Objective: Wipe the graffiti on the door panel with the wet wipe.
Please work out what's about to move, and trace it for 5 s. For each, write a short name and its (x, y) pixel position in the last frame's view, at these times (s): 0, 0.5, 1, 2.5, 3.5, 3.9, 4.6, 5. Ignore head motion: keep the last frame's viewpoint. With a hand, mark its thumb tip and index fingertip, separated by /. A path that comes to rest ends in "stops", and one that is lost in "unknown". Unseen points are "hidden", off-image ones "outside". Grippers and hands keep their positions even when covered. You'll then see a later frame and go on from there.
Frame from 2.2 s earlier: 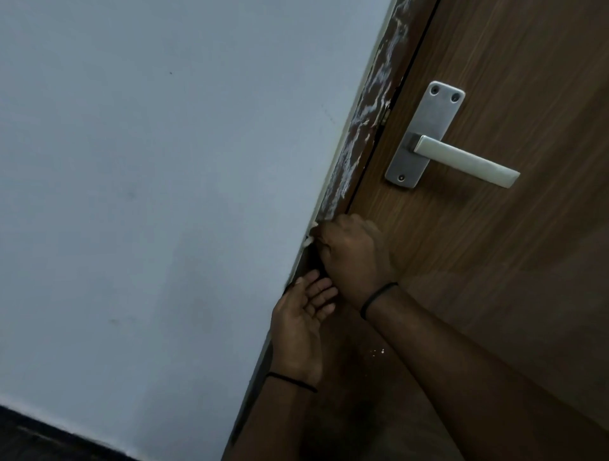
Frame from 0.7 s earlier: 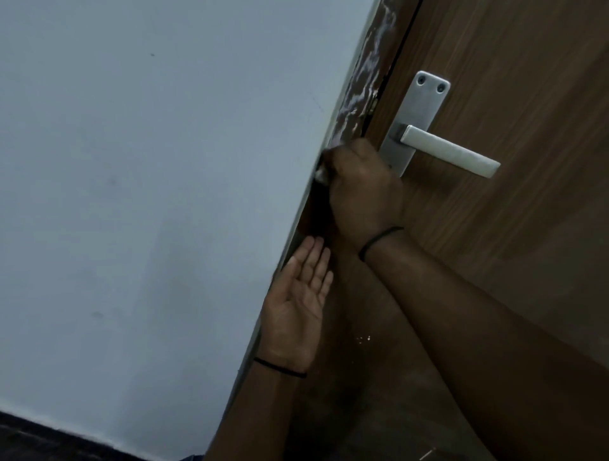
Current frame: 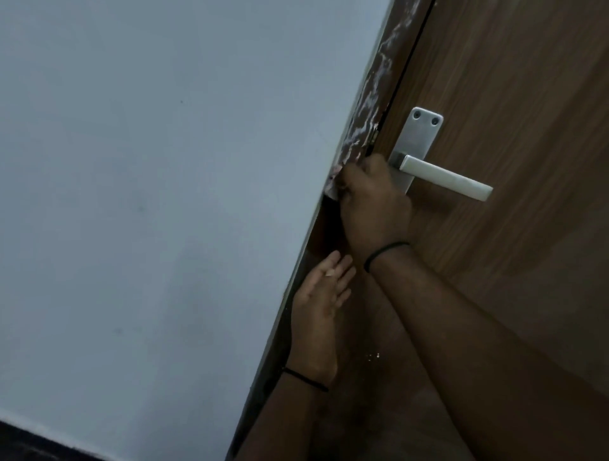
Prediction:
crumpled white wet wipe: (332, 186) (345, 175) (351, 158) (377, 89) (391, 68) (401, 43) outside outside
left hand: (333, 271)/(339, 252) (373, 226)/(360, 175) (355, 211)/(358, 158) (375, 157)/(384, 87) (373, 138)/(404, 67) (405, 109)/(414, 35) (446, 53)/outside (464, 12)/outside
right hand: (348, 186)/(347, 185) (374, 203)/(353, 175) (522, 182)/(521, 144) (483, 177)/(514, 133) stops

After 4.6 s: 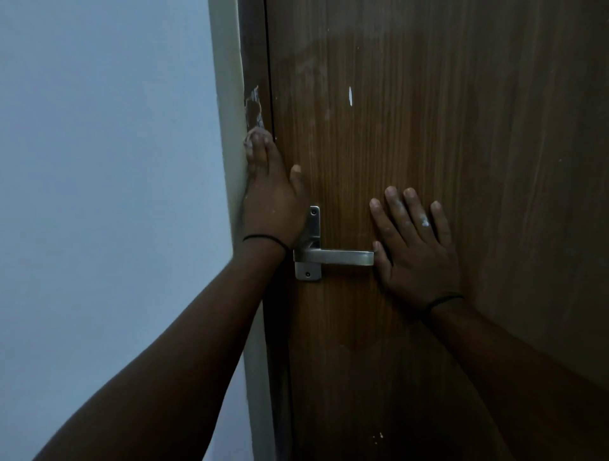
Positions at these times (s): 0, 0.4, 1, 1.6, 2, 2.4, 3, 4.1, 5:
crumpled white wet wipe: (257, 136) (255, 110) (258, 116) (255, 55) (255, 63) (286, 72) (263, 29) (341, 218) (389, 176)
left hand: (295, 166)/(260, 133) (291, 139)/(259, 107) (301, 146)/(262, 115) (292, 88)/(255, 55) (293, 96)/(257, 65) (304, 122)/(289, 80) (296, 78)/(272, 37) (333, 216)/(345, 200) (333, 295)/(340, 304)
right hand: (379, 238)/(384, 198) (378, 239)/(382, 197) (379, 239)/(385, 199) (378, 238)/(383, 198) (379, 238)/(384, 198) (379, 239)/(384, 199) (379, 239)/(383, 200) (382, 211)/(375, 171) (394, 173)/(392, 176)

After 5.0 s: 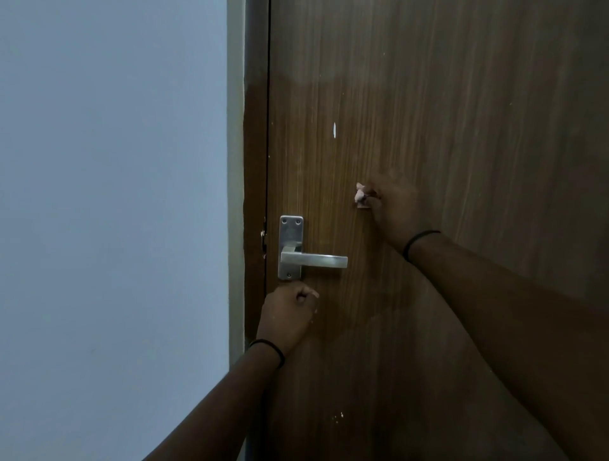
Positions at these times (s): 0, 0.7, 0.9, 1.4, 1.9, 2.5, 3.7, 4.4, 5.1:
crumpled white wet wipe: (362, 196) (345, 323) (400, 273) (289, 351) (317, 322) (282, 247) (282, 245) (279, 243) (304, 273)
left hand: (312, 292)/(318, 299) (286, 318)/(296, 323) (300, 316)/(308, 320) (270, 330)/(281, 331) (294, 315)/(297, 306) (258, 284)/(265, 276) (259, 267)/(262, 253) (275, 244)/(279, 234) (298, 267)/(297, 269)
right hand: (366, 194)/(364, 196) (349, 324)/(345, 324) (407, 275)/(400, 278) (292, 346)/(291, 346) (323, 319)/(311, 316) (291, 262)/(273, 238) (290, 240)/(286, 235) (287, 239)/(282, 237) (312, 243)/(303, 247)

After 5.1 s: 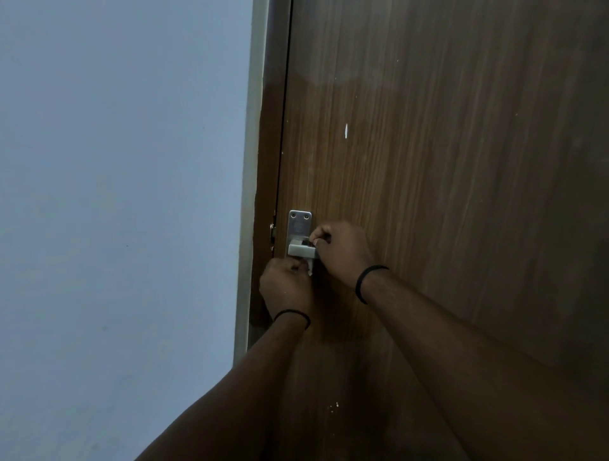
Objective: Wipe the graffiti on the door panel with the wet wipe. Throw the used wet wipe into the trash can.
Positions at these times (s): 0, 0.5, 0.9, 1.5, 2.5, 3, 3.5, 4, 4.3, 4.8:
crumpled white wet wipe: (309, 267) (312, 284) (306, 265) (256, 257) (310, 215) (350, 251) (417, 288) (546, 324) outside outside
left hand: (303, 260)/(302, 263) (303, 287)/(305, 281) (262, 275)/(272, 273) (231, 253)/(239, 248) (260, 248)/(265, 239) (330, 251)/(330, 231) (406, 286)/(412, 287) (531, 325)/(536, 313) outside outside
right hand: (319, 238)/(310, 241) (320, 292)/(312, 280) (313, 263)/(311, 267) (259, 258)/(254, 264) (318, 211)/(315, 216) (363, 251)/(353, 241) (415, 289)/(416, 285) (558, 332)/(539, 314) outside outside

